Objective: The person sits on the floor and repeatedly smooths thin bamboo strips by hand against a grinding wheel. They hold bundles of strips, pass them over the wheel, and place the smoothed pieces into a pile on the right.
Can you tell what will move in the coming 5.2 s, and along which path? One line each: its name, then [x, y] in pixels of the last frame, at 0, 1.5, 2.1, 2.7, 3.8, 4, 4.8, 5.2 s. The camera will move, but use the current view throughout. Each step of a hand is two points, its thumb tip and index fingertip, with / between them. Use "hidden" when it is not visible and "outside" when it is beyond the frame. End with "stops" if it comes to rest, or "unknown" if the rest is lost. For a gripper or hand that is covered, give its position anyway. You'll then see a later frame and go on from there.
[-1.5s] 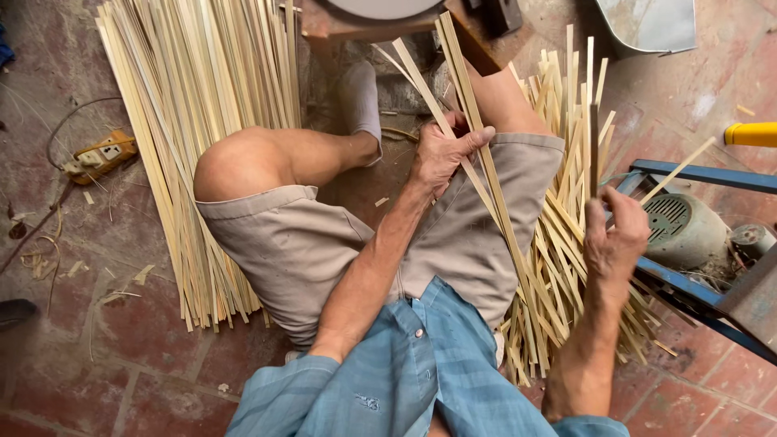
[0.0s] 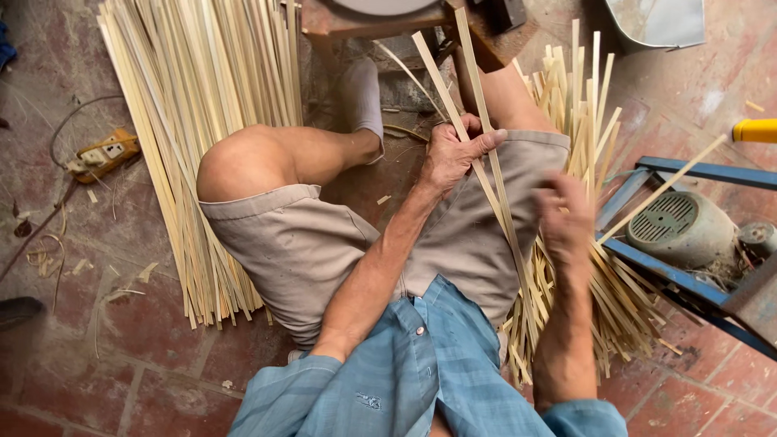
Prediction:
thick bundle of bamboo strips: hidden hidden hidden [173, 157] [2, 323] [37, 261] [399, 170] [421, 282]
thin bamboo strip: [489, 194] [508, 186] [510, 78] [603, 187] hidden hidden hidden hidden
left hand: [498, 135]/[489, 142] [503, 132]/[496, 142] [262, 249]/[263, 223] [181, 188]/[171, 192] [104, 333]/[102, 299] [151, 346]/[148, 309] [454, 294]/[445, 254] [283, 332]/[295, 252]
right hand: [541, 191]/[548, 178] [525, 191]/[522, 185] [508, 82]/[504, 78] [605, 190]/[599, 187] [107, 315]/[1, 193] [156, 288]/[87, 213] [393, 226]/[382, 205] [422, 303]/[392, 248]

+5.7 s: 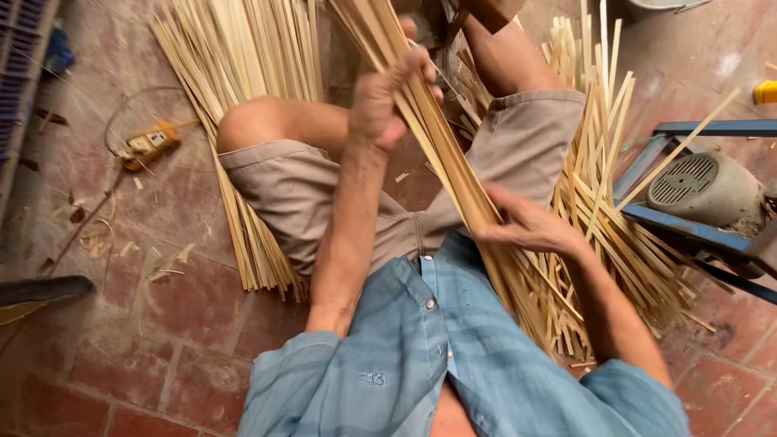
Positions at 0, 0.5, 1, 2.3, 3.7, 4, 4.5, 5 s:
thick bundle of bamboo strips: [447, 164] [461, 137] [462, 133] [467, 140] [465, 146] [466, 153] [468, 146] [471, 142]
thin bamboo strip: hidden hidden hidden hidden [555, 155] [513, 69] [506, 59] hidden
left hand: [419, 62]/[418, 34] [445, 72]/[445, 66] [447, 78]/[453, 72] [464, 75]/[461, 75] [461, 81]/[463, 83] [464, 88]/[463, 77] [467, 91]/[470, 85] [476, 84]/[475, 85]
right hand: [482, 225]/[481, 189] [492, 105]/[494, 93] [542, 89]/[545, 79] [533, 113]/[540, 99] [530, 100]/[535, 89] [498, 37]/[502, 43] [492, 40]/[500, 21] [492, 121]/[495, 110]

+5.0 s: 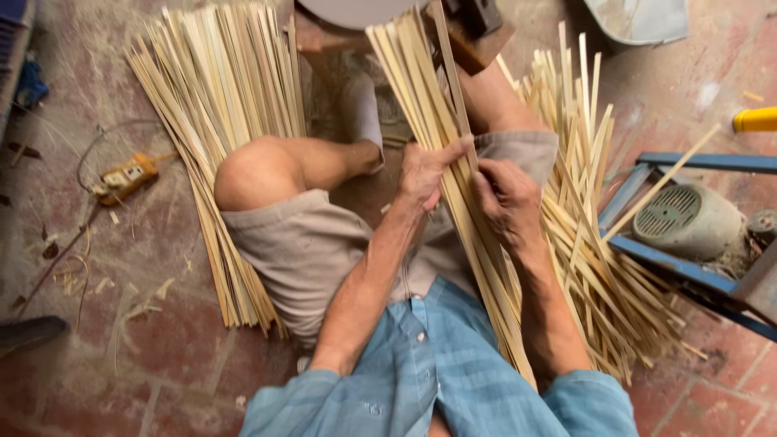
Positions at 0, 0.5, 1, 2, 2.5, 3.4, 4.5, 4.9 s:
thin bamboo strip: [478, 182] [506, 117] [506, 125] hidden hidden hidden hidden hidden
thin bamboo strip: hidden hidden hidden [496, 106] [578, 209] hidden hidden hidden
thin bamboo strip: hidden hidden hidden hidden [476, 187] [501, 108] hidden hidden
thin bamboo strip: hidden hidden hidden hidden hidden hidden [535, 183] [497, 107]
right hand: [484, 180]/[486, 167] [496, 87]/[492, 90] [504, 95]/[504, 109] [481, 79]/[475, 79] [568, 196]/[581, 173] [491, 82]/[481, 79] [519, 140]/[512, 136] [487, 79]/[480, 80]

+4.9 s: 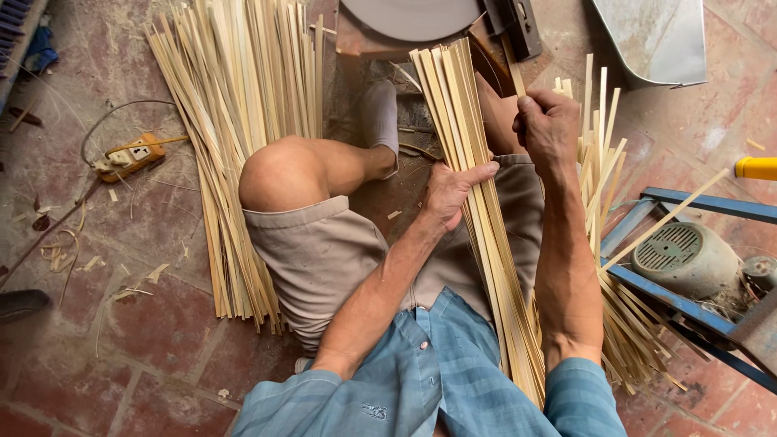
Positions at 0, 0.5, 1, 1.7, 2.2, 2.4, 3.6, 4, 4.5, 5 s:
thin bamboo strip: [529, 127] [597, 225] hidden hidden hidden hidden hidden hidden hidden hidden
thin bamboo strip: hidden hidden [557, 216] [577, 204] hidden hidden hidden hidden hidden hidden
thin bamboo strip: hidden hidden hidden hidden hidden hidden [556, 216] [535, 119] [589, 224] hidden
right hand: [523, 99]/[515, 99] [580, 198]/[590, 186] [548, 169]/[543, 171] [566, 167]/[560, 169] [539, 194]/[532, 195] [547, 155]/[542, 154] [541, 177]/[534, 177] [522, 90]/[517, 100] [575, 162]/[580, 165] [539, 184]/[535, 182]

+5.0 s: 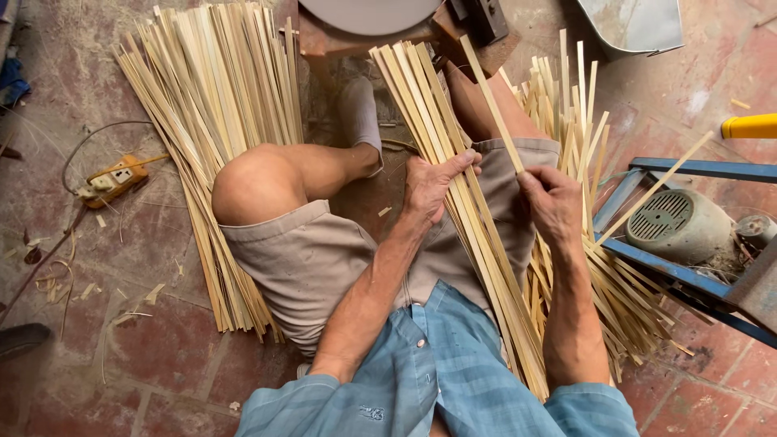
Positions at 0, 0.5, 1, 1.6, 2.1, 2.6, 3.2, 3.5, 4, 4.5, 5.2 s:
thin bamboo strip: [537, 209] [511, 108] [585, 201] hidden hidden hidden hidden hidden hidden hidden hidden
thin bamboo strip: hidden hidden [491, 201] [534, 146] [558, 171] hidden hidden hidden hidden hidden hidden
thin bamboo strip: hidden hidden hidden hidden hidden [516, 205] [511, 107] [575, 206] hidden hidden hidden
thin bamboo strip: hidden hidden hidden hidden hidden hidden hidden hidden [526, 207] [514, 114] hidden
right hand: [524, 174]/[521, 171] [497, 70]/[496, 80] [545, 188]/[556, 174] [518, 109]/[512, 102] [543, 133]/[535, 134] [509, 191]/[504, 188] [498, 71]/[493, 81] [549, 140]/[543, 147] [515, 187]/[512, 185] [504, 80]/[497, 84] [508, 195]/[505, 189]

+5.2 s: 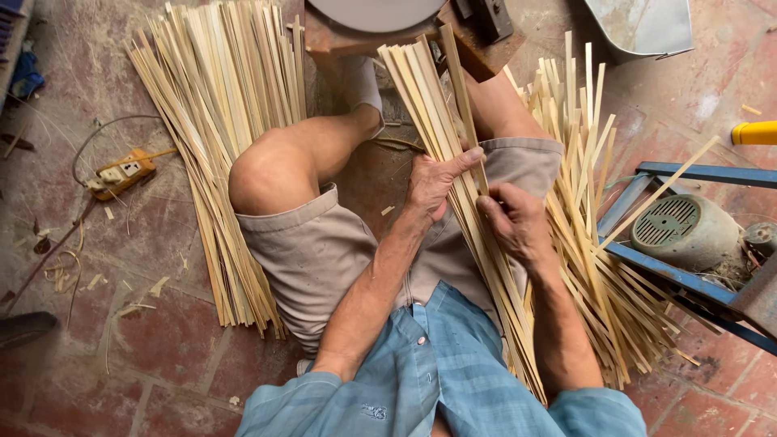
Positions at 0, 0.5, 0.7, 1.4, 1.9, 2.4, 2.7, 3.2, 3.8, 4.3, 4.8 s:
thin bamboo strip: [487, 200] [530, 147] [509, 108] hidden hidden hidden hidden hidden hidden hidden hidden
thin bamboo strip: hidden hidden hidden [502, 204] [517, 121] [580, 218] hidden hidden hidden hidden hidden
thin bamboo strip: hidden hidden hidden hidden hidden [484, 199] [489, 201] [535, 153] [576, 192] hidden hidden
thin bamboo strip: hidden hidden hidden hidden hidden hidden hidden hidden [485, 200] [537, 207] [510, 113]
right hand: [506, 195]/[503, 188] [511, 109]/[503, 112] [494, 76]/[488, 87] [505, 197]/[502, 189] [505, 91]/[496, 85] [562, 171]/[561, 169] [500, 199]/[500, 191] [513, 108]/[505, 102] [560, 163]/[559, 159] [524, 183]/[517, 173] [498, 76]/[490, 80]

